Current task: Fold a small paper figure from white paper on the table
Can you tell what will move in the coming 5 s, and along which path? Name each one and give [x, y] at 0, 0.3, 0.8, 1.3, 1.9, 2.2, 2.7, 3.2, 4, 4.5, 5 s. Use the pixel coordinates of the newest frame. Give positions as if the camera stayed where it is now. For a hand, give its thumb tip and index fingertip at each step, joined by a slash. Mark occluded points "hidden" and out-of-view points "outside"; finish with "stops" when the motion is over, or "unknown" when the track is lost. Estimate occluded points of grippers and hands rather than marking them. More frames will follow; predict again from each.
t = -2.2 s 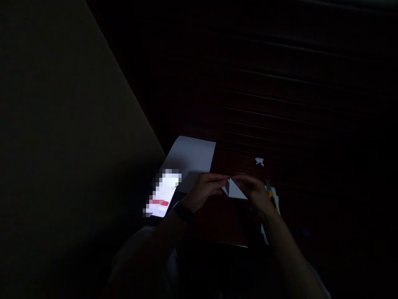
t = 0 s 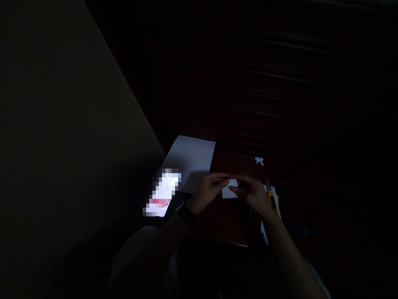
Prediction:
small folded white paper: [229, 189] [230, 188] [231, 192] [230, 194] [227, 217] [222, 211] [226, 202] [225, 200] [219, 197] [218, 197] [221, 199]
left hand: [230, 181]/[230, 175] [229, 181]/[230, 175] [235, 186]/[232, 184] [230, 194]/[228, 192] [229, 213]/[223, 210] [225, 205]/[221, 203] [223, 199]/[223, 201] [226, 195]/[227, 194] [226, 189]/[224, 186] [224, 187]/[223, 186] [224, 189]/[225, 193]
right hand: [233, 186]/[232, 177] [235, 184]/[233, 177] [237, 181]/[236, 181] [229, 190]/[230, 189] [227, 203]/[229, 206] [226, 203]/[226, 199] [231, 202]/[232, 203] [232, 196]/[229, 200] [230, 192]/[227, 198] [230, 192]/[227, 198] [226, 195]/[224, 194]

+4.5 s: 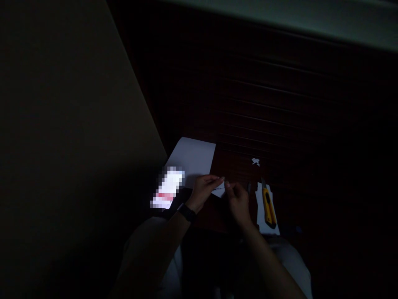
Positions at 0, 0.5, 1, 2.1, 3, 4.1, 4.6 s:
small folded white paper: [219, 189] [221, 191] [225, 188] [228, 191] [227, 199] [224, 216] [224, 217]
left hand: [224, 180]/[223, 180] [224, 182]/[225, 186] [224, 186]/[224, 190] [224, 186]/[224, 191] [226, 193]/[224, 200] [222, 208]/[220, 214] [223, 209]/[221, 215]
right hand: [229, 185]/[226, 190] [225, 187]/[223, 187] [230, 184]/[228, 187] [227, 188]/[227, 185] [230, 192]/[229, 193] [228, 214]/[228, 219] [230, 210]/[227, 210]

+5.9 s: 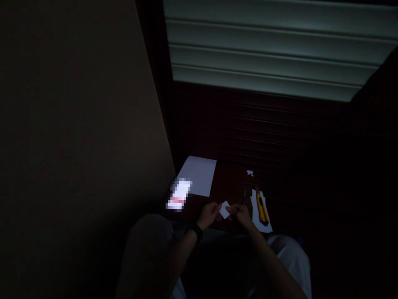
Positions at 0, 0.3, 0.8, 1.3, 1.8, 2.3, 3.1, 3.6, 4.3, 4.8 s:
left hand: [221, 205]/[221, 211] [221, 206]/[220, 211] [221, 208]/[223, 207] [221, 210]/[224, 210] [221, 207]/[223, 209] [222, 207]/[222, 209] [228, 214]/[225, 207] [227, 218]/[224, 206] [222, 204]/[223, 207] [220, 202]/[222, 208]
right hand: [229, 207]/[229, 213] [229, 208]/[226, 210] [230, 209]/[227, 205] [231, 211]/[228, 210] [229, 210]/[229, 210] [228, 210]/[230, 211] [229, 206]/[229, 210] [226, 208]/[226, 210] [229, 206]/[230, 213] [228, 212]/[227, 204]

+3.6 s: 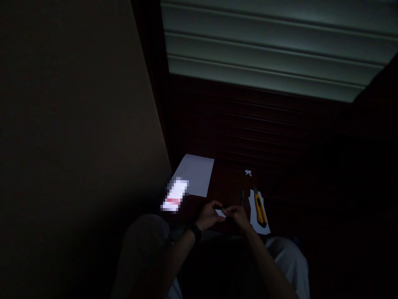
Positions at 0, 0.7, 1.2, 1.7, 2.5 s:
left hand: [225, 220]/[222, 208] [220, 206]/[221, 209] [218, 204]/[220, 210] [220, 209]/[220, 206] [218, 206]/[219, 201]

